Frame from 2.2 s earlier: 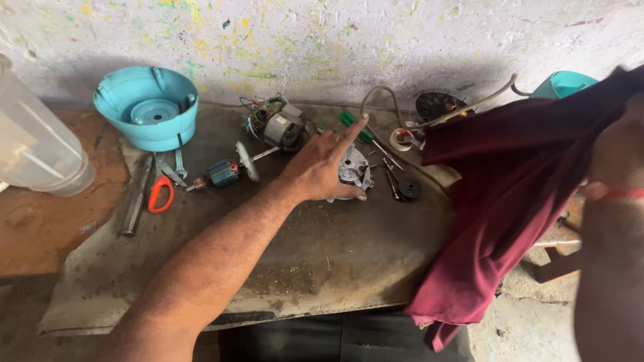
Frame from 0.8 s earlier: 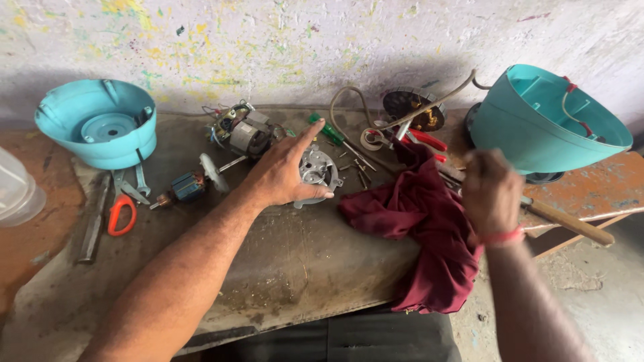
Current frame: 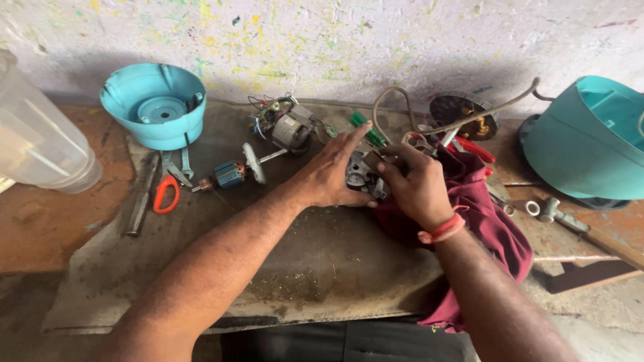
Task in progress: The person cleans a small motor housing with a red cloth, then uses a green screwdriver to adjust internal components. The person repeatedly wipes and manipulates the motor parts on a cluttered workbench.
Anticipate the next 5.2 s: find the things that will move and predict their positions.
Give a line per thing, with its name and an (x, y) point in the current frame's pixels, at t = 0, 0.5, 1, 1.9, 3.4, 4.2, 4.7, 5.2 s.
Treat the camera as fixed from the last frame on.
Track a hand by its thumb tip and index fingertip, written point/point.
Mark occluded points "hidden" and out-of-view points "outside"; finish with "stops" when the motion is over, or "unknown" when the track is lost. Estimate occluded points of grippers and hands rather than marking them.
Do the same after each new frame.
round metal motor housing bracket: (364, 176) (357, 175) (359, 171) (354, 175) stops
right hand: (383, 166)/(384, 150) (369, 174)/(364, 166) (369, 171)/(365, 172) (362, 171)/(358, 167) (362, 173)/(362, 169) (359, 177)/(358, 166) (350, 181)/(352, 172) (361, 175)/(358, 168)

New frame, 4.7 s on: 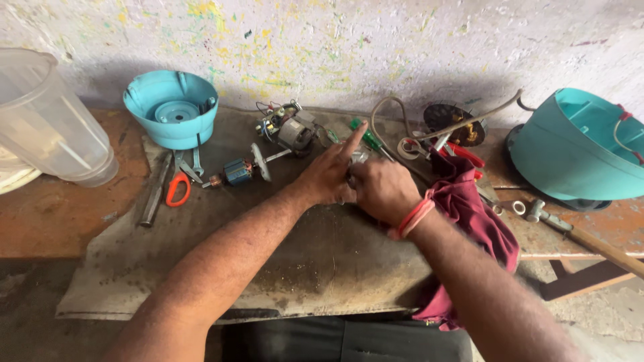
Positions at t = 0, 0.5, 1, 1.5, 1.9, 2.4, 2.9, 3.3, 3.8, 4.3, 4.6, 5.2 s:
round metal motor housing bracket: (356, 173) (355, 173) (361, 171) (359, 170) (365, 170) (368, 170) (362, 171) (368, 172) (370, 174) (369, 169) (371, 173) (364, 176)
small folded strip of sandpaper: hidden hidden hidden hidden hidden (395, 126) (378, 144) (375, 149) (369, 156) (382, 143) (369, 153) (360, 155)
left hand: (367, 203)/(363, 121) (365, 201)/(363, 122) (370, 199)/(364, 120) (368, 194)/(365, 119) (371, 199)/(361, 118) (378, 202)/(359, 124) (366, 201)/(346, 143) (375, 204)/(364, 150) (376, 194)/(363, 158) (376, 189)/(359, 149) (375, 186)/(362, 151) (368, 192)/(362, 159)
right hand: (354, 180)/(355, 172) (363, 175)/(361, 169) (367, 174)/(365, 169) (354, 183)/(359, 173) (375, 165)/(369, 162) (397, 137)/(397, 127) (380, 150)/(376, 145) (377, 154)/(377, 145) (374, 159)/(377, 152) (387, 147)/(382, 139) (383, 158)/(373, 151) (376, 169)/(365, 155)

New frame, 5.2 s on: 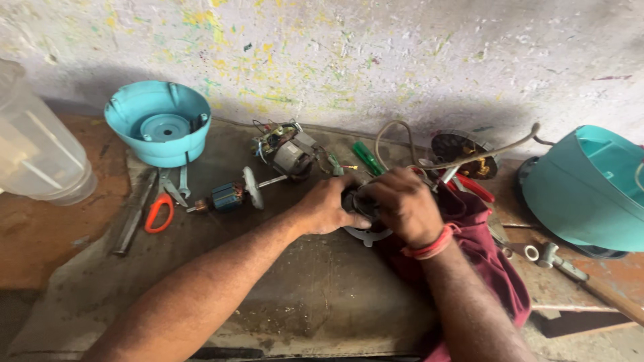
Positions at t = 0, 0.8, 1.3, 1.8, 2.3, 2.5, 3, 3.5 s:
round metal motor housing bracket: (365, 213) (366, 216) (371, 218) (367, 216) (379, 215) (379, 215) (383, 210) (387, 214)
small folded strip of sandpaper: (362, 191) (366, 193) (368, 194) (384, 190) (400, 185) (394, 185) (377, 177) (379, 169)
left hand: (368, 228)/(364, 191) (368, 230)/(360, 191) (370, 231)/(365, 190) (368, 231)/(361, 191) (365, 166)/(367, 158) (398, 175)/(402, 176) (380, 184)/(369, 181) (379, 175)/(372, 175)
right hand: (379, 207)/(367, 192) (375, 209)/(362, 196) (374, 209)/(368, 194) (375, 215)/(367, 198) (416, 172)/(424, 160) (411, 176)/(418, 172) (378, 237)/(385, 176) (379, 232)/(402, 156)

